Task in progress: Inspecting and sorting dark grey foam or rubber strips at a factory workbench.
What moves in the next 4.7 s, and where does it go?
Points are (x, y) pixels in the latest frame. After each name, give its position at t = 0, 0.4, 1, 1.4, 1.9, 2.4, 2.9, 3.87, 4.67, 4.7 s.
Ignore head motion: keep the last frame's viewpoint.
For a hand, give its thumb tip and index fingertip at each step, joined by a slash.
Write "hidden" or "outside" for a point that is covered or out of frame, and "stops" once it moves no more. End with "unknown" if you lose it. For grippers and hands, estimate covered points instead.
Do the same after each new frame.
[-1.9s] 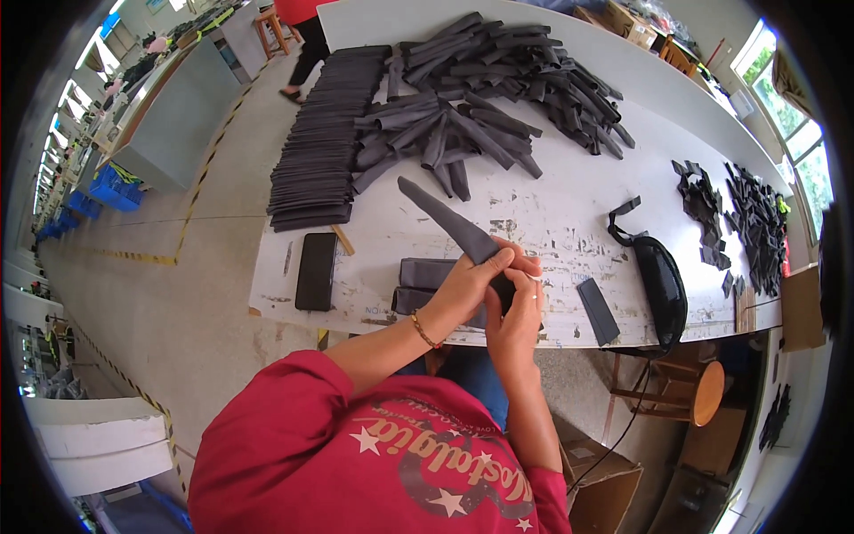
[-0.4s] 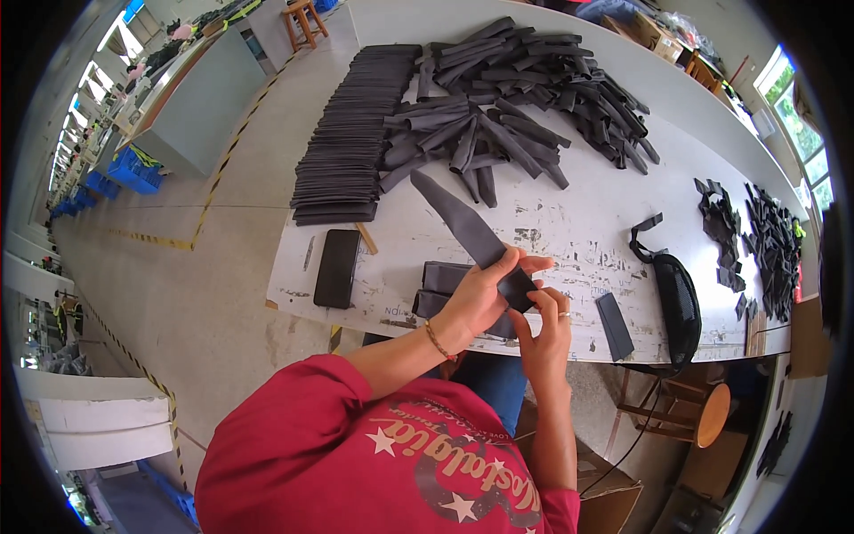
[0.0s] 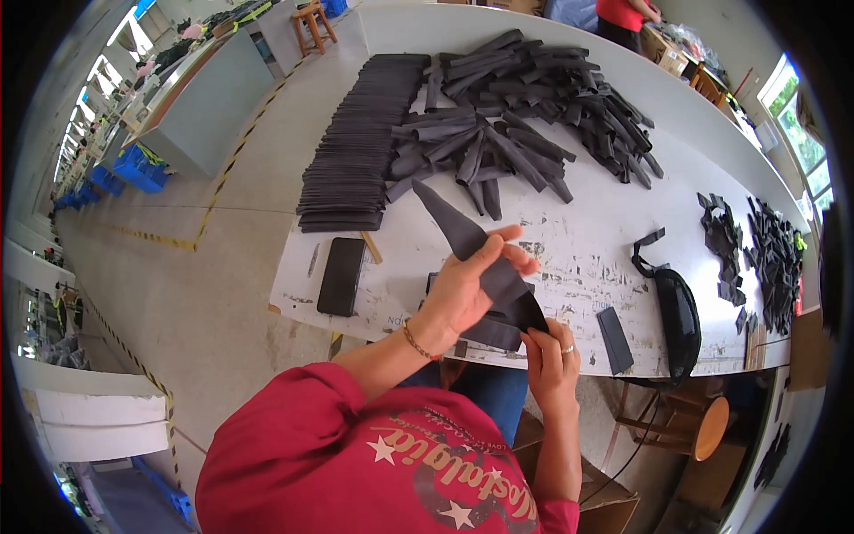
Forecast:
dark grey fabric sleeve: (474, 246) (472, 260) (470, 267) (470, 263) (475, 252) (502, 273) (490, 289) (501, 293) stops
dark grey fabric sleeve: hidden hidden hidden hidden hidden hidden hidden (551, 177) (493, 196) (494, 199)
flat black insert strip: (614, 339) (614, 339) (614, 339) (614, 339) (614, 339) (614, 339) (614, 339) (610, 333) (607, 319) (600, 321)
left hand: (491, 236)/(514, 232) (499, 266)/(527, 264) (506, 277)/(526, 283) (502, 273)/(528, 275) (496, 251)/(528, 252) (487, 244)/(506, 247) (455, 263)/(456, 257) (540, 172)/(534, 170) (495, 183)/(500, 187) (497, 185)/(503, 190)
right hand: (526, 334)/(533, 331) (519, 333)/(530, 333) (513, 330)/(521, 331) (506, 323)/(516, 319) (544, 298)/(538, 287) (529, 310)/(534, 316) (533, 308)/(541, 302) (600, 352)/(607, 342) (573, 320)/(590, 320) (564, 323)/(581, 323)

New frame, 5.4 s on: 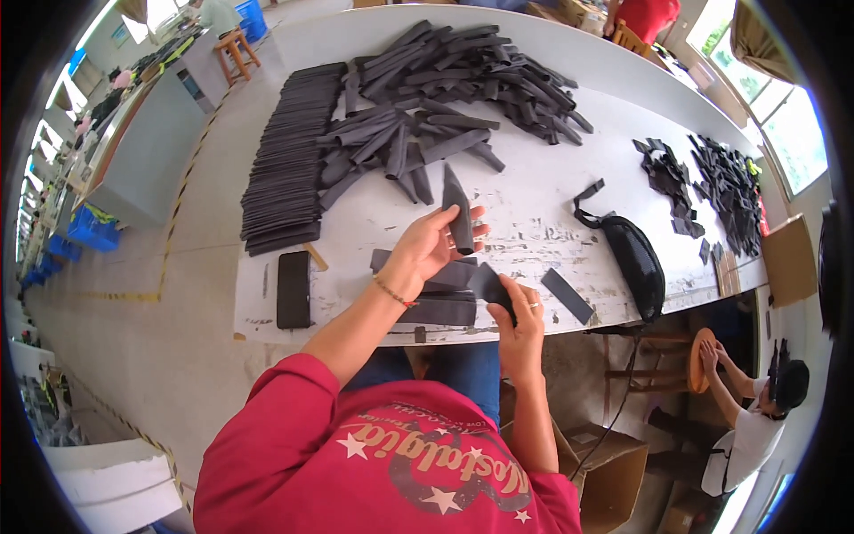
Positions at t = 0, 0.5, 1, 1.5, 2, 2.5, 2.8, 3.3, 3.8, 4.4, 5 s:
dark grey fabric sleeve: (456, 210) (424, 204) (433, 209) (430, 216) (440, 211) (424, 212) (429, 216) (426, 215) (422, 207) (394, 214) (403, 227)
flat black insert strip: (495, 291) (653, 257) (638, 256) (623, 257) (597, 252) (481, 277) (471, 267) (476, 255) (470, 259) (448, 278) (444, 267)
black waist bag: (635, 264) (624, 253) (621, 243) (613, 251) (612, 263) stops
left hand: (452, 203)/(468, 205) (424, 210)/(440, 208) (431, 211)/(445, 211) (428, 216)/(442, 215) (442, 218)/(460, 215) (424, 211)/(439, 210) (428, 215)/(442, 213) (432, 218)/(445, 216) (449, 228)/(448, 216) (435, 222)/(455, 222) (447, 237)/(468, 239)
right hand: (490, 305)/(502, 277) (647, 261)/(661, 257) (643, 271)/(643, 262) (629, 270)/(629, 261) (588, 270)/(602, 250) (474, 300)/(491, 258) (479, 282)/(487, 254) (493, 268)/(493, 248) (475, 266)/(488, 240) (458, 286)/(466, 276) (456, 282)/(460, 275)

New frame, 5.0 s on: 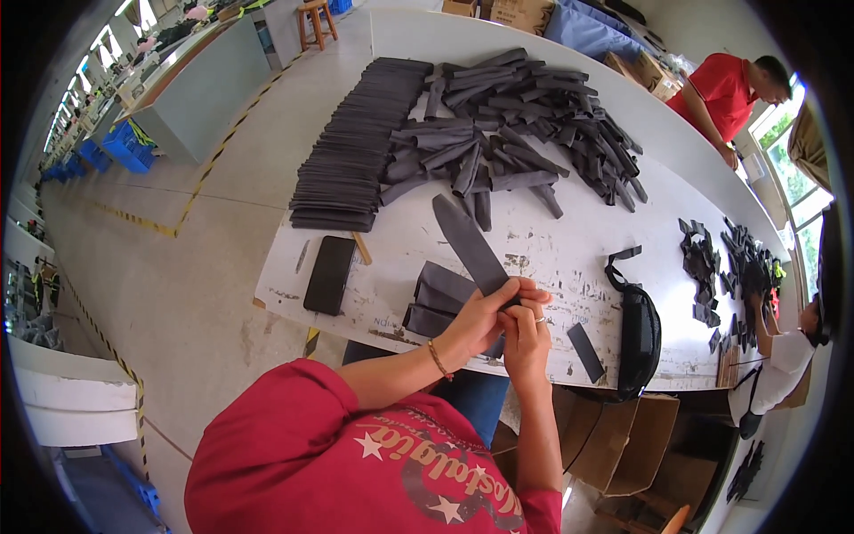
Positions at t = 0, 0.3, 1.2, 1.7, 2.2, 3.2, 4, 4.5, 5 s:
dark grey fabric sleeve: (474, 251) (471, 255) (471, 259) (480, 266) (480, 267) (483, 268) (479, 276) (476, 286) (456, 331)
left hand: (514, 275)/(530, 282) (490, 248)/(512, 252) (493, 252)/(511, 260) (445, 236)/(450, 236) (471, 233)/(486, 233) (458, 226)/(478, 229) (453, 232)/(473, 232) (451, 237)/(473, 238) (426, 306)/(421, 308)
right hand: (505, 318)/(512, 314) (509, 321)/(517, 320) (503, 313)/(510, 312) (505, 323)/(513, 322) (500, 322)/(509, 319) (531, 306)/(525, 305) (505, 308)/(506, 321) (523, 309)/(514, 313) (500, 340)/(501, 343)

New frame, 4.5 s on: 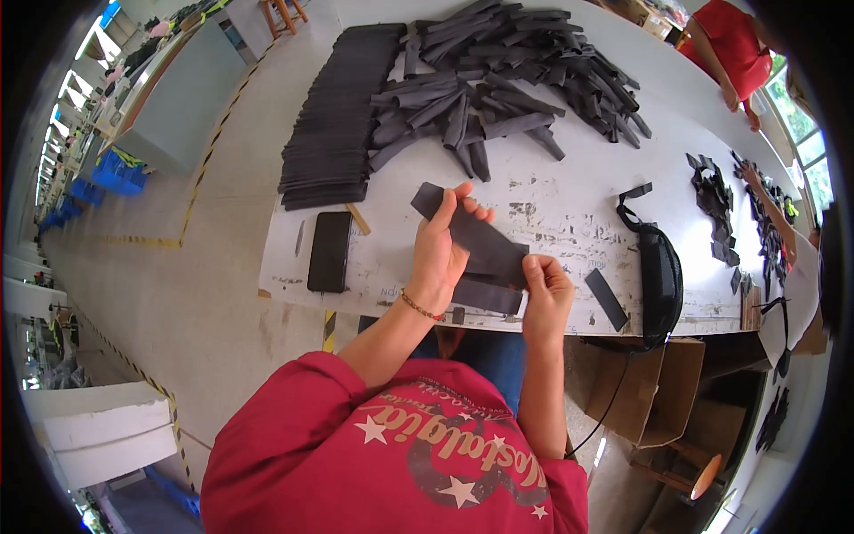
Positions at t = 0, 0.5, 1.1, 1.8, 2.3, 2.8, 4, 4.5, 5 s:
dark grey fabric sleeve: (474, 238) (463, 289) (465, 284) (479, 289) stops
dark grey fabric sleeve: hidden hidden hidden hidden (509, 165) (496, 146) (507, 195) (481, 188) (506, 212)
flat black insert strip: (606, 299) (606, 299) (606, 299) (588, 297) (571, 292) (573, 263) (561, 261) (553, 266) (541, 256)
loose bunch of grey fabric sleeves: (463, 112) (463, 112) (463, 112) (458, 135) (447, 144) stops
left hand: (442, 190)/(466, 188) (430, 267)/(426, 270) (438, 146)/(426, 134) (523, 178)/(529, 153) (528, 173)/(511, 167) (498, 163)/(502, 165) (519, 203)/(530, 198) (488, 188)/(498, 185) (510, 236)/(521, 230)
right hand: (532, 257)/(523, 263) (513, 293)/(515, 296) (522, 290)/(530, 281) (585, 316)/(596, 296) (574, 309)/(575, 305) (567, 274)/(579, 266) (547, 241)/(543, 248) (537, 277)/(557, 248) (530, 277)/(558, 243)

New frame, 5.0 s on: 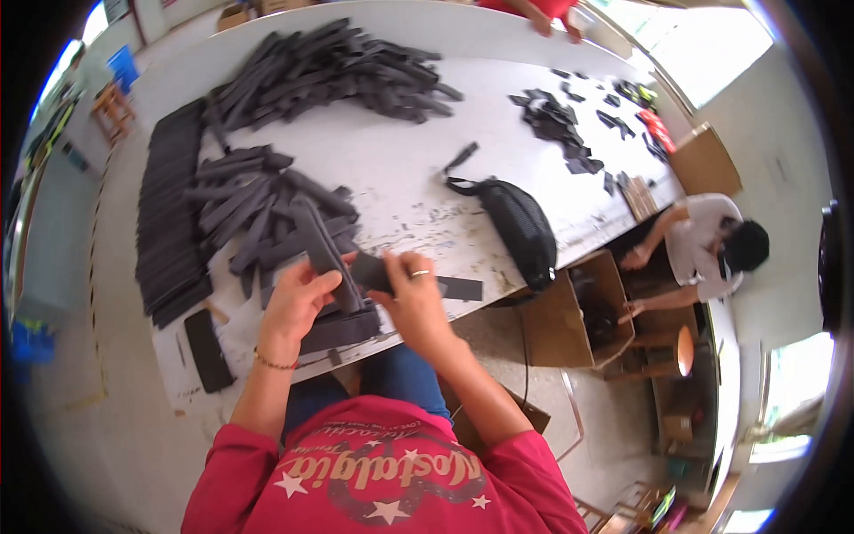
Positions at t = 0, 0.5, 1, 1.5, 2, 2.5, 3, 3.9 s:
dark grey fabric sleeve: (324, 250) (331, 253) (302, 246) (277, 249) (247, 254) (255, 270) (256, 285) (241, 281)
flat black insert strip: (375, 274) (385, 276) (365, 281) (362, 278) (346, 290) (350, 293) (345, 300) hidden
left hand: (337, 271)/(346, 259) (340, 251)/(347, 243) (338, 242)/(347, 237) (344, 254)/(345, 236) (330, 251)/(351, 249) (301, 243)/(322, 231) (310, 266)/(336, 263) (298, 257)/(328, 251)
right hand: (379, 295)/(389, 253) (394, 300)/(400, 277) (389, 291)/(384, 273) (371, 285)/(372, 257) (366, 301)/(368, 285) (373, 307)/(377, 300) (365, 305)/(367, 302) (337, 296)/(348, 290)

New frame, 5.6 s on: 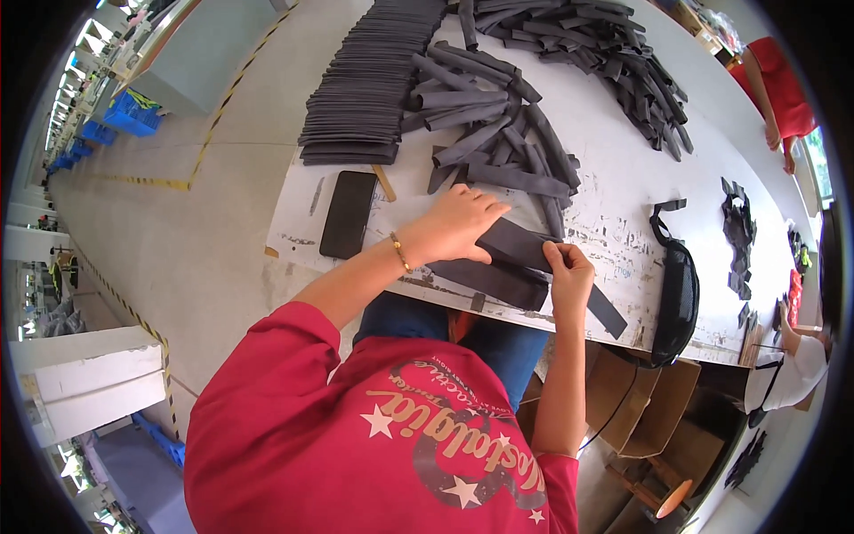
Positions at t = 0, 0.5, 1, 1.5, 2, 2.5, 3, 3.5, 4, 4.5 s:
dark grey fabric sleeve: (507, 239) (536, 257) (536, 257) (536, 257) (536, 257) (536, 257) hidden hidden hidden hidden
dark grey fabric sleeve: (519, 180) (519, 180) (541, 140) (516, 178) (519, 190) (530, 203) (526, 155) (500, 167) (497, 196) (493, 194)
flat black insert strip: (606, 311) (606, 311) (599, 307) (620, 280) (582, 280) (587, 270) (555, 259) (544, 262) (530, 259) (525, 254)
left hand: (490, 257)/(507, 207) (519, 211)/(518, 191) (524, 149)/(521, 150) (512, 171)/(526, 179) (528, 190)/(535, 180) (538, 207)/(548, 192) (553, 197)/(568, 204) (543, 203)/(554, 218) (524, 194)/(536, 214) (513, 193)/(528, 215)
right hand: (550, 243)/(550, 251) (572, 259)/(582, 258) (585, 317)/(589, 309) (608, 283)/(614, 286) (554, 291)/(575, 278) (573, 275)/(583, 269) (535, 268)/(563, 253) (520, 280)/(544, 268) (523, 282)/(537, 280) (514, 272)/(525, 274)

